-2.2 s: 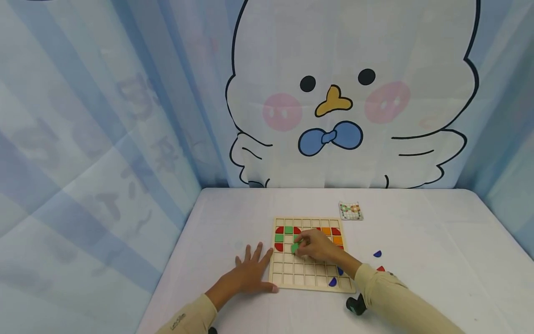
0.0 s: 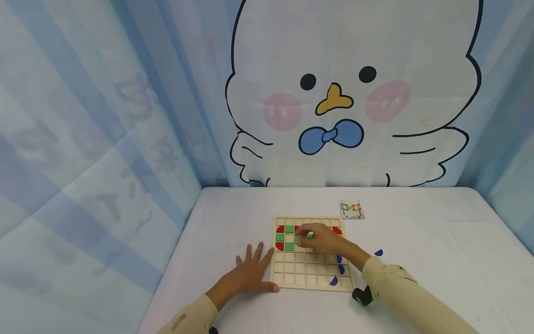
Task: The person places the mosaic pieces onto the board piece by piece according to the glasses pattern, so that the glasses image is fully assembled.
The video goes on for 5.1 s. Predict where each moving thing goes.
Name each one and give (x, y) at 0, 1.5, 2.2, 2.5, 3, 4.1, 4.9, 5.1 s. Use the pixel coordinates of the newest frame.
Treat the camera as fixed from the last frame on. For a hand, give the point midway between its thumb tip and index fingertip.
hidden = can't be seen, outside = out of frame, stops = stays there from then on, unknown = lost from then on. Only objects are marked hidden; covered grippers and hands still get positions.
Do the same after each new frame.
red quarter-circle tile: hidden (381, 269) (381, 266) (381, 266) (382, 264) (358, 252) (309, 244) (302, 243)
right hand: (297, 239) (378, 269) (378, 267) (379, 266) (379, 264) (352, 254) (305, 246) (300, 245)

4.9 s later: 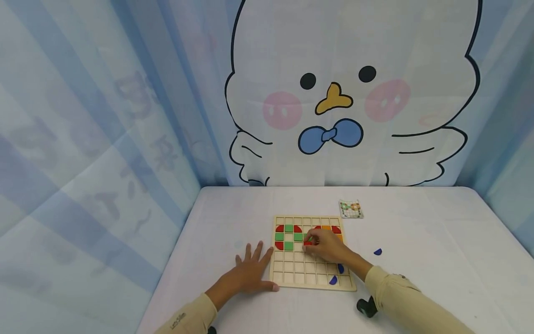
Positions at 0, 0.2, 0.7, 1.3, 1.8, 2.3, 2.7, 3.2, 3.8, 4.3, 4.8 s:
red quarter-circle tile: (308, 243) (302, 242) (299, 244) stops
right hand: (305, 245) (299, 245) (298, 246) (298, 246) (305, 241) (360, 240) (377, 250) (377, 254) stops

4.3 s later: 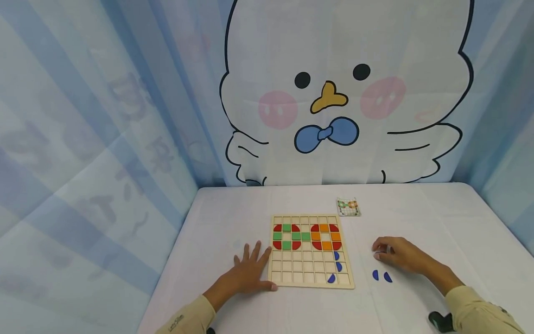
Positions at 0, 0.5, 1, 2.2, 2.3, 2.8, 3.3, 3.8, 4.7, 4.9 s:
blue semicircle tile: (377, 251) (377, 252) hidden (323, 246) (314, 246) (285, 251) (280, 254) stops
right hand: (373, 254) (373, 255) (370, 254) (322, 247) (314, 247) (284, 253) (279, 254) (279, 253) (296, 244) (316, 242)

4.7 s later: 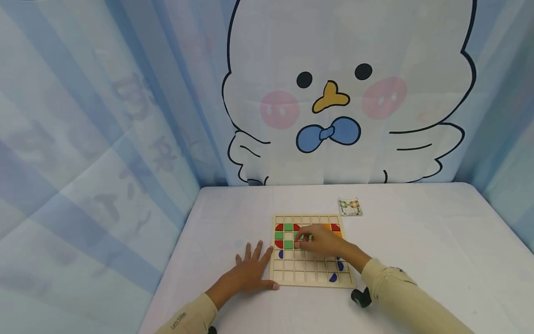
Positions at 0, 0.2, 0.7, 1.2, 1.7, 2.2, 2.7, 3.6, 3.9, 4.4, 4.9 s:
blue semicircle tile: (377, 274) (377, 274) (377, 274) (377, 272) (376, 271) (376, 270) (372, 268) (337, 264) (320, 263) (291, 262) (280, 263)
right hand: (298, 243) (318, 241) (367, 262) (376, 272) (373, 272) (373, 272) (367, 271) (335, 266) (319, 264) (290, 263) (279, 264)

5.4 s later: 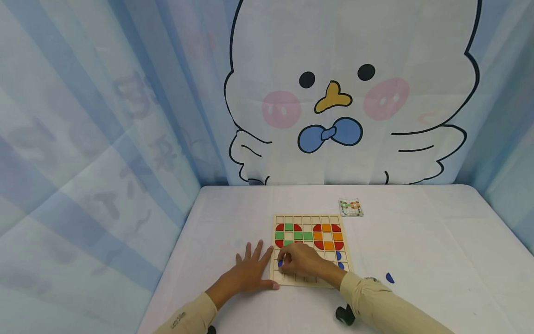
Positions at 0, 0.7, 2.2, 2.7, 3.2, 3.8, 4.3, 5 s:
blue semicircle tile: (390, 277) (390, 277) (388, 275) (389, 275) (388, 275) (382, 273) (351, 269) (297, 271)
right hand: (280, 264) (281, 264) (384, 273) (385, 274) (385, 277) (375, 273) (348, 269) (298, 271)

